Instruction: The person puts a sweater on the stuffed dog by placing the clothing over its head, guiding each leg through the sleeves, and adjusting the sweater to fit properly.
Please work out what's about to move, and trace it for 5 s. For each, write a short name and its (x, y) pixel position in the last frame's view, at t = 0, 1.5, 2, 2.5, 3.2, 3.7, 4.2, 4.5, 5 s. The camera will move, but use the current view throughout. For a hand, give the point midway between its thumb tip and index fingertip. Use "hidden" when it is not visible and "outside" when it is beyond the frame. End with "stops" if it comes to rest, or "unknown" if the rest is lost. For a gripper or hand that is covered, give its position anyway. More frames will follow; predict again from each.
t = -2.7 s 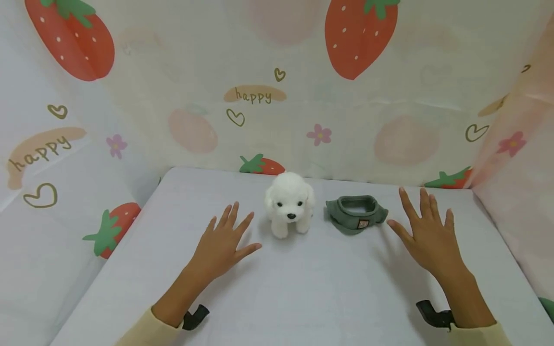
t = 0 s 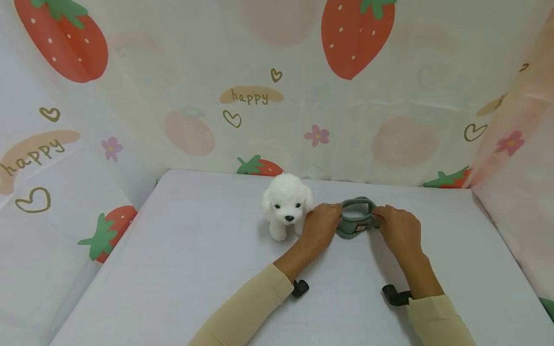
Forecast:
small green sweater: (357, 220) (338, 209) (301, 188) (289, 192) stops
left hand: (335, 214) (312, 198) (277, 176) (267, 180) (266, 179) (267, 180) (255, 186) (261, 186) (260, 184)
right hand: (364, 212) (355, 196) (318, 175) (301, 178) (312, 192) (311, 190) (310, 190) stops

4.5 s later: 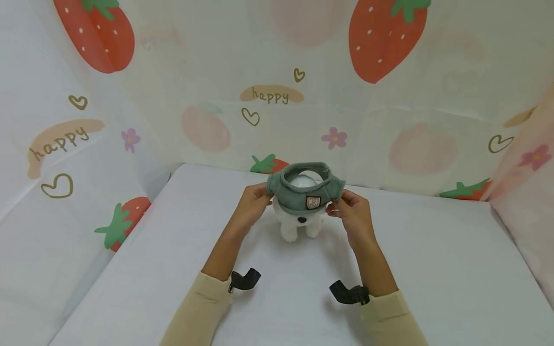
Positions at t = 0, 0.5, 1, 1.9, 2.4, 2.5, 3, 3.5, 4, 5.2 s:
white stuffed dog: (301, 218) (301, 218) (301, 218) (301, 218) (300, 218) (299, 218) (302, 192) (304, 194) (303, 199) (303, 199)
small green sweater: (305, 195) (305, 192) (300, 198) (301, 201) (298, 200) (298, 201) (300, 206) (302, 210) (301, 213) (301, 222)
left hand: (276, 186) (276, 184) (273, 187) (272, 208) (290, 231) (293, 231) (296, 227) (286, 237) (269, 190) (283, 195)
right hand: (323, 191) (321, 192) (320, 195) (325, 215) (302, 210) (299, 213) (298, 230) (298, 236) (313, 193) (317, 197)

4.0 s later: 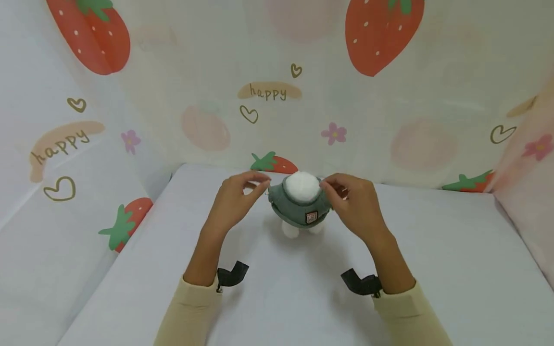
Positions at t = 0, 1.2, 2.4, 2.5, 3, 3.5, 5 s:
white stuffed dog: (302, 190) (302, 190) (302, 190) (302, 198) (299, 199) (303, 204) (303, 203)
small green sweater: (301, 210) (302, 218) (301, 216) (301, 217) (300, 220) (304, 227) (303, 222)
left hand: (269, 188) (283, 192) (273, 190) (276, 196) (300, 232) (292, 233) (276, 197)
right hand: (312, 190) (317, 194) (314, 180) (307, 181) (300, 184) (312, 178) (324, 194)

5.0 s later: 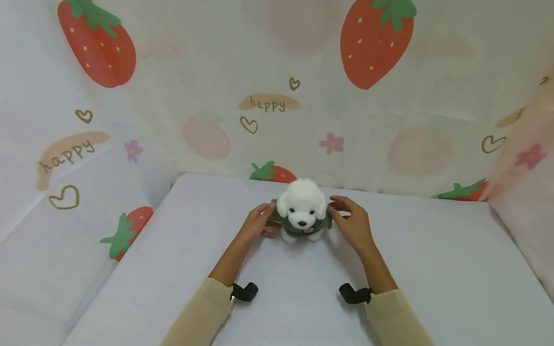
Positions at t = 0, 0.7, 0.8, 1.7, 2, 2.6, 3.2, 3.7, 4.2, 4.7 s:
white stuffed dog: (302, 210) (305, 211) (308, 209) (320, 230) (319, 232) (323, 238) (319, 242) stops
small green sweater: (302, 229) (305, 228) (307, 225) (321, 213) (321, 214) (315, 211) (317, 211) (318, 214) (317, 214) (309, 216)
left hand: (275, 204) (282, 212) (284, 213) (295, 219) (296, 219) (299, 223) (297, 214) (308, 223) (304, 227) (289, 208)
right hand: (322, 201) (318, 208) (320, 208) (335, 219) (334, 224) (317, 207) (309, 211) stops

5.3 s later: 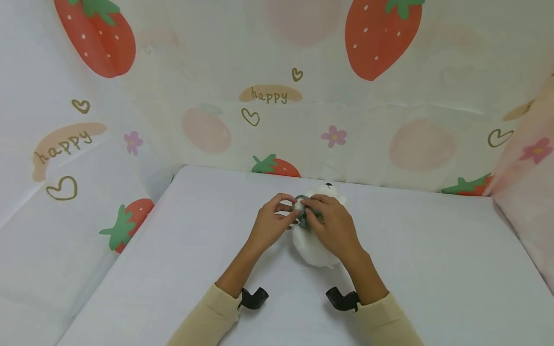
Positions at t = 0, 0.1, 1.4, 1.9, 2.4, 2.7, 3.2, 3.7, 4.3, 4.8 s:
white stuffed dog: (314, 238) (313, 238) (312, 237) (310, 232) (309, 230) (308, 231) (306, 235) (302, 238) (302, 233) (307, 232)
right hand: (299, 204) (300, 204) (304, 213) (312, 209) (317, 215) (312, 207) (298, 214) (298, 208) (311, 202) (317, 205)

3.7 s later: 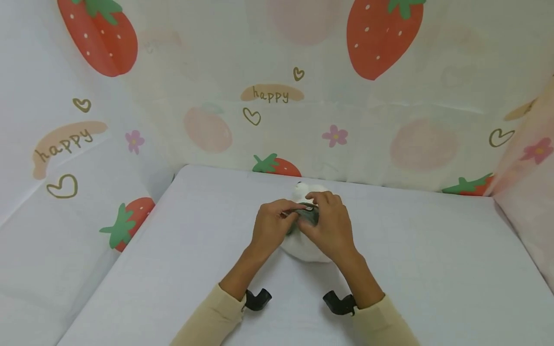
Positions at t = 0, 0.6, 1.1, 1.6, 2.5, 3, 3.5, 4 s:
white stuffed dog: (303, 237) (303, 233) (308, 231) (311, 232) stops
small green sweater: (306, 214) (311, 212) (315, 210) (317, 212) (318, 218) (317, 221) (315, 220) (312, 218)
left hand: (297, 207) (293, 209) (293, 211) (297, 216) (303, 223) (307, 227) (300, 225) (300, 227)
right hand: (299, 207) (312, 201) (318, 204) (323, 207) (323, 210) (321, 219) stops

